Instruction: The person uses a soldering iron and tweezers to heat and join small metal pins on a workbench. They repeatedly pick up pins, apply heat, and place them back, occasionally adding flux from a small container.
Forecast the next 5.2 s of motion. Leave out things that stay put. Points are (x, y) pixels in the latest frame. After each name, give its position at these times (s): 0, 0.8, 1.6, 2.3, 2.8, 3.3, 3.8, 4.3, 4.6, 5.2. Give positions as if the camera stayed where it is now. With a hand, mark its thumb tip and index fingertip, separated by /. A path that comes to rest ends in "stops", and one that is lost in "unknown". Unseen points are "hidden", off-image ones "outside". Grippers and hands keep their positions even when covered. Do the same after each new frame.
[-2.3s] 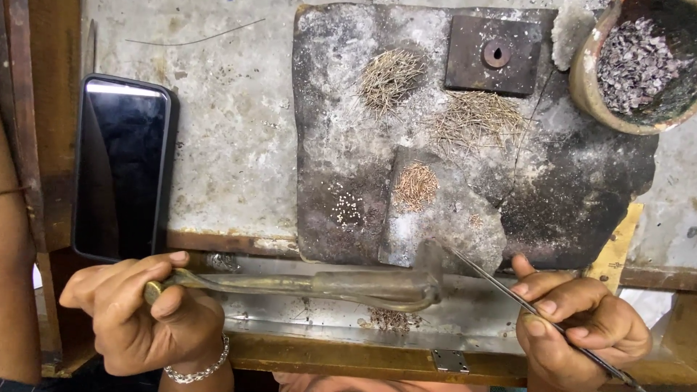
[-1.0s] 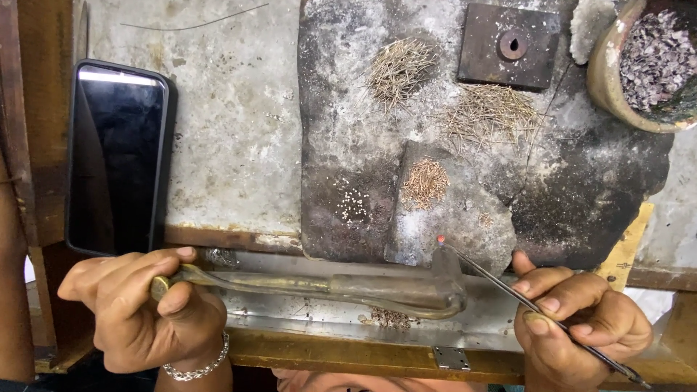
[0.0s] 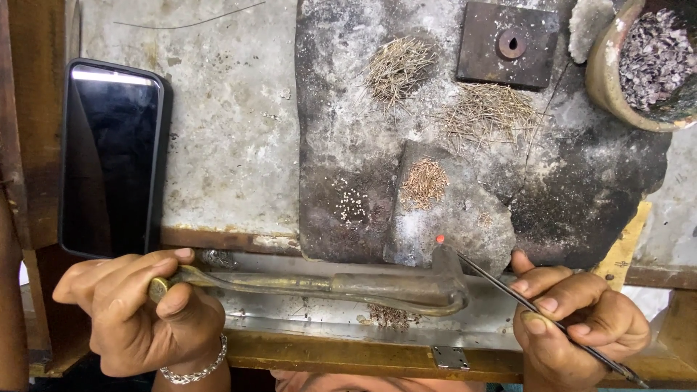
brass soldering torch: (310, 285) (284, 279) (282, 273) (297, 269) (303, 263) (332, 272) (328, 275) (296, 266) (280, 263) (282, 263)
long steel tweezers: (547, 317) (542, 314) (541, 316) (547, 297) (560, 318) (567, 324) (567, 322) (578, 323) (565, 315) (563, 310)
left hand: (175, 295)/(171, 266) (145, 294)/(142, 272) (143, 291)/(141, 268) (163, 288)/(159, 263) (170, 282)/(165, 262) (209, 282)/(198, 257) (204, 282)/(194, 260) (163, 285)/(159, 268) (142, 289)/(140, 266) (143, 289)/(143, 271)
right hand: (532, 324)/(573, 338) (533, 324)/(574, 338) (537, 332)/(582, 339) (532, 303)/(579, 321) (545, 325)/(593, 336) (549, 326)/(595, 333) (546, 326)/(593, 332) (559, 329)/(610, 338) (531, 316)/(589, 329) (530, 312)/(560, 326)

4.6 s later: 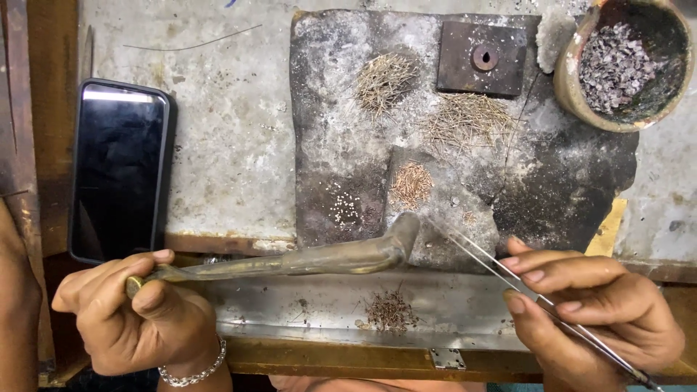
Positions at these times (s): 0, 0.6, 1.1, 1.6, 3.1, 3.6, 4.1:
brass soldering torch: (278, 265) (279, 264) (315, 259) (294, 240) (286, 237) (283, 239) (272, 247)
long steel tweezers: (544, 305) (542, 301) (551, 332) (533, 348) (336, 344) (336, 348) (392, 366)
left hand: (148, 288)/(146, 270) (150, 288)/(148, 274) (193, 281)/(186, 266) (169, 268)/(160, 259) (141, 279)/(137, 258) (137, 281)/(132, 263) (134, 286)/(131, 265)
right hand: (514, 308)/(565, 316) (513, 305)/(539, 315) (563, 364)/(593, 362) (536, 368)/(559, 363) (318, 340)/(344, 345) (325, 338)/(340, 352) outside/(402, 377)

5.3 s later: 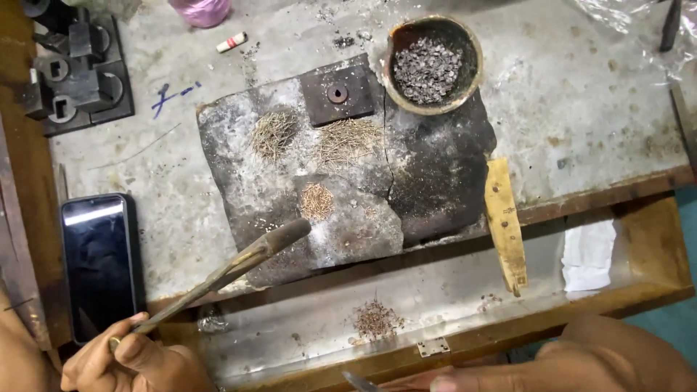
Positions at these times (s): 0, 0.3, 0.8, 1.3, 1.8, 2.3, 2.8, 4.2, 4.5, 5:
brass soldering torch: (218, 279) (231, 298) (252, 302) (261, 298) (265, 294) (269, 305) (279, 307) stops
long steel tweezers: (365, 384) (491, 300) (485, 271) (482, 291) (473, 271) (484, 276) (482, 281) stops
left hand: (116, 343)/(130, 326) (119, 353)/(130, 349) (148, 352)/(147, 346) (162, 347)/(161, 338) (169, 340)/(166, 331) (169, 343)/(169, 333) (174, 343)/(175, 331) stops
right hand: outside/(471, 370) (489, 343)/(493, 314) (469, 286)/(483, 268) (473, 299)/(492, 294) (465, 280)/(490, 287) (476, 282)/(497, 284) (475, 287)/(498, 286) (469, 291)/(487, 286) stops

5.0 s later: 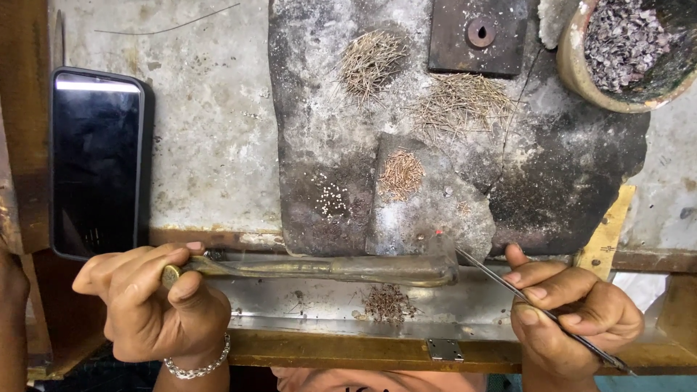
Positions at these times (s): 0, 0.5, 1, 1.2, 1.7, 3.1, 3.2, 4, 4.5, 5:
brass soldering torch: (313, 267) (292, 266) (310, 270) (312, 270) (312, 270) (278, 262) (279, 260) (282, 263) (279, 262) (285, 259)
long steel tweezers: (547, 313) (541, 310) (545, 309) (546, 310) (546, 312) (541, 315) (539, 314) (549, 311) (535, 291) (529, 315)
left hand: (186, 280)/(181, 258) (161, 281)/(160, 263) (181, 284)/(177, 259) (184, 285)/(180, 260) (187, 280)/(181, 261) (149, 282)/(147, 269) (149, 280)/(148, 267) (153, 282)/(152, 267) (150, 283)/(150, 264) (155, 278)/(154, 262)
right hand: (525, 315)/(562, 323) (531, 318)/(567, 331) (527, 315)/(568, 329) (526, 313)/(567, 327) (524, 315)/(566, 328) (532, 323)/(570, 332) (532, 327)/(572, 335) (533, 318)/(576, 331) (517, 296)/(552, 317) (521, 322)/(560, 335)

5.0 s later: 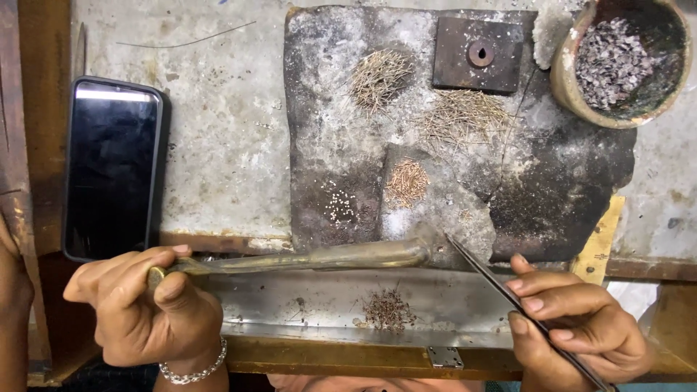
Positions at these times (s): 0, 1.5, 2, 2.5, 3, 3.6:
brass soldering torch: (294, 261) (310, 266) (297, 263) (301, 256) (315, 257) (314, 269)
long steel tweezers: (528, 317) (546, 308) (531, 312) (530, 317) (544, 332) (543, 307)
left hand: (172, 278)/(167, 264) (187, 282)/(182, 263) (174, 280)/(171, 266) (179, 278)/(174, 261) (199, 274)/(190, 259) (194, 279)/(189, 260)
right hand: (521, 323)/(558, 335) (533, 314)/(573, 321) (520, 322)/(558, 339) (518, 319)/(545, 360) (566, 364)/(573, 360) (534, 313)/(570, 328)

